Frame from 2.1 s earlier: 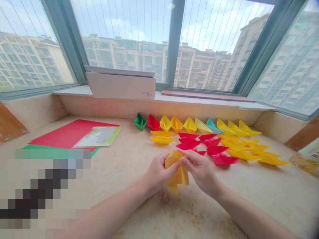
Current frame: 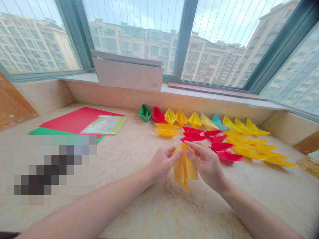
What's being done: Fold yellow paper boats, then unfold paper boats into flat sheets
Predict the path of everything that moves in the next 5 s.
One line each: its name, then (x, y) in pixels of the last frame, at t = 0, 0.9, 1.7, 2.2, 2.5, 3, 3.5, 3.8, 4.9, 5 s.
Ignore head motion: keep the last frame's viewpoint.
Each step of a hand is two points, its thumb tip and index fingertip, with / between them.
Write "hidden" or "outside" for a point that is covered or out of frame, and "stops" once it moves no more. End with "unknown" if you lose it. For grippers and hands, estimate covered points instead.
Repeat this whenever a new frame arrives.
yellow folded paper boat: (184, 167) (183, 168) (182, 171) (182, 172) (183, 174) (176, 155) (183, 152) (184, 151) (185, 155) (186, 156)
left hand: (186, 152)/(187, 153) (184, 154)/(188, 153) (187, 159)/(185, 162) (187, 160)/(180, 167) (188, 161)/(182, 167) (174, 141)/(171, 141) (178, 145)/(174, 140) (176, 143)/(174, 141) (185, 149)/(184, 152) (187, 153)/(186, 153)
right hand: (188, 152)/(183, 143) (186, 156)/(179, 146) (187, 153)/(184, 156) (187, 153)/(186, 158) (186, 153)/(186, 158) (180, 162)/(178, 146) (190, 147)/(187, 141) (191, 148)/(187, 142) (186, 153)/(184, 145) (185, 154)/(184, 146)

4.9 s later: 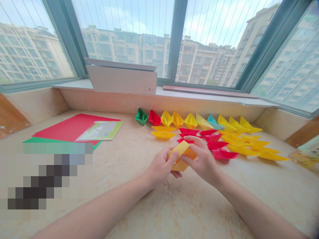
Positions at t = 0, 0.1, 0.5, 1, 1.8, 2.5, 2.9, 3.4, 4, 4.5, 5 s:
yellow folded paper boat: (182, 156) (183, 158) (184, 160) (184, 162) (183, 156) (182, 152) (180, 153) (183, 153) (181, 157) (182, 163) (180, 167)
left hand: (181, 151)/(181, 153) (183, 154)/(183, 155) (185, 159)/(187, 156) (186, 159)/(189, 158) (184, 156)/(183, 149) (180, 151)/(179, 147) (179, 150)/(179, 147) (177, 149)/(178, 144) (178, 149)/(181, 148) (179, 151)/(182, 152) (182, 155)/(183, 158)
right hand: (182, 154)/(181, 147) (181, 155)/(180, 147) (184, 155)/(182, 150) (184, 154)/(183, 152) (190, 151)/(188, 155) (194, 143)/(190, 144) (190, 146)/(188, 148) (192, 144)/(188, 143) (189, 147)/(185, 148) (185, 153)/(181, 155) (185, 151)/(180, 152)

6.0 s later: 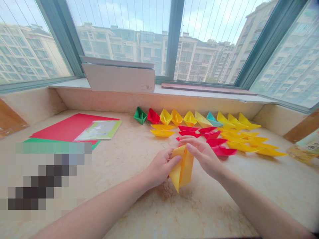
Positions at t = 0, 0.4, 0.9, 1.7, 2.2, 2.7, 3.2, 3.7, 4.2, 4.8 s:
yellow folded paper boat: (182, 167) (182, 168) (183, 166) (181, 158) (179, 152) (174, 147) (174, 149) (177, 149) (173, 146) (175, 149)
left hand: (184, 158)/(184, 154) (184, 160)/(185, 158) (186, 163)/(186, 162) (181, 155)/(176, 174) (179, 149)/(176, 151) (178, 150)/(170, 134) (183, 157)/(182, 147) (176, 148)/(180, 145) (162, 139)/(173, 136) (175, 148)/(178, 142)
right hand: (186, 145)/(179, 144) (182, 148)/(181, 141) (185, 146)/(185, 143) (179, 152)/(179, 152) (180, 152)/(179, 151) (181, 155)/(176, 152) (180, 156)/(174, 151) (182, 153)/(179, 142) (186, 151)/(181, 151) (186, 155)/(181, 153)

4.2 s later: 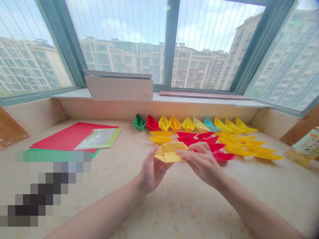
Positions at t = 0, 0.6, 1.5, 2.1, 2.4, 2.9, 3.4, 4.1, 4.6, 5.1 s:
yellow folded paper boat: (171, 153) (174, 156) (178, 158) (181, 158) (182, 157) (182, 156) (181, 153) (181, 154) (183, 158) (183, 153)
left hand: (161, 146)/(171, 143) (174, 155)/(177, 149) (181, 164)/(180, 158) (183, 162)/(182, 164) (183, 161)/(181, 161) (182, 160)/(180, 162) (181, 160)/(180, 167) (184, 165)/(181, 167) (184, 169)/(181, 172) (178, 159)/(179, 167)
right hand: (185, 158)/(180, 157) (185, 162)/(179, 160) (183, 159)/(183, 161) (184, 157)/(182, 148) (185, 154)/(183, 143) (183, 155)/(183, 143) (185, 151)/(182, 142) (184, 151)/(180, 150) (186, 149)/(183, 151) (192, 142)/(185, 146)

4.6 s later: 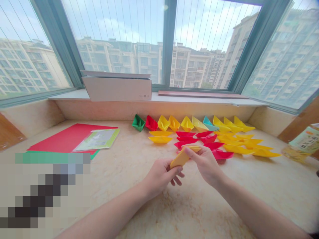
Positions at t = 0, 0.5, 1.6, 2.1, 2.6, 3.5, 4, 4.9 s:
yellow folded paper boat: (182, 157) (182, 153) (178, 150) (182, 157) (184, 159) (180, 160) (179, 159) (173, 168)
left hand: (183, 168)/(181, 172) (178, 158)/(178, 166) (175, 155)/(174, 163) (182, 164)/(181, 173) (181, 163)/(177, 176) (178, 160)/(173, 175) (177, 158)/(173, 174) (175, 157)/(176, 169)
right hand: (185, 148)/(181, 150) (190, 142)/(183, 146) (190, 142)/(186, 145) (183, 151)/(181, 143) (181, 152)/(178, 152) (188, 154)/(193, 168) (187, 150)/(187, 165) (182, 158)/(182, 167)

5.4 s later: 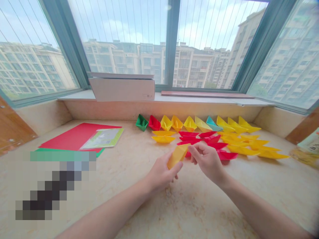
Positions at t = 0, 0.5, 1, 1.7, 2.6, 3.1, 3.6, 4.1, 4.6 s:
yellow folded paper boat: (178, 157) (179, 157) (179, 159) (176, 156) (176, 154) (177, 154) (177, 153) (179, 152) (183, 152)
left hand: (184, 163)/(183, 157) (179, 154)/(183, 160) (176, 153)/(186, 158) (175, 151)/(179, 153) (173, 151)/(178, 150) (174, 152)/(178, 148) (174, 153)/(177, 146) (180, 158)/(180, 147) (183, 164)/(181, 152)
right hand: (189, 147)/(189, 154) (182, 160)/(181, 162) (179, 162)/(176, 156) (182, 158)/(182, 151) (180, 156)/(179, 155) (180, 155)/(181, 157) (180, 156)/(180, 154) (184, 152)/(183, 151) (188, 150)/(186, 150)

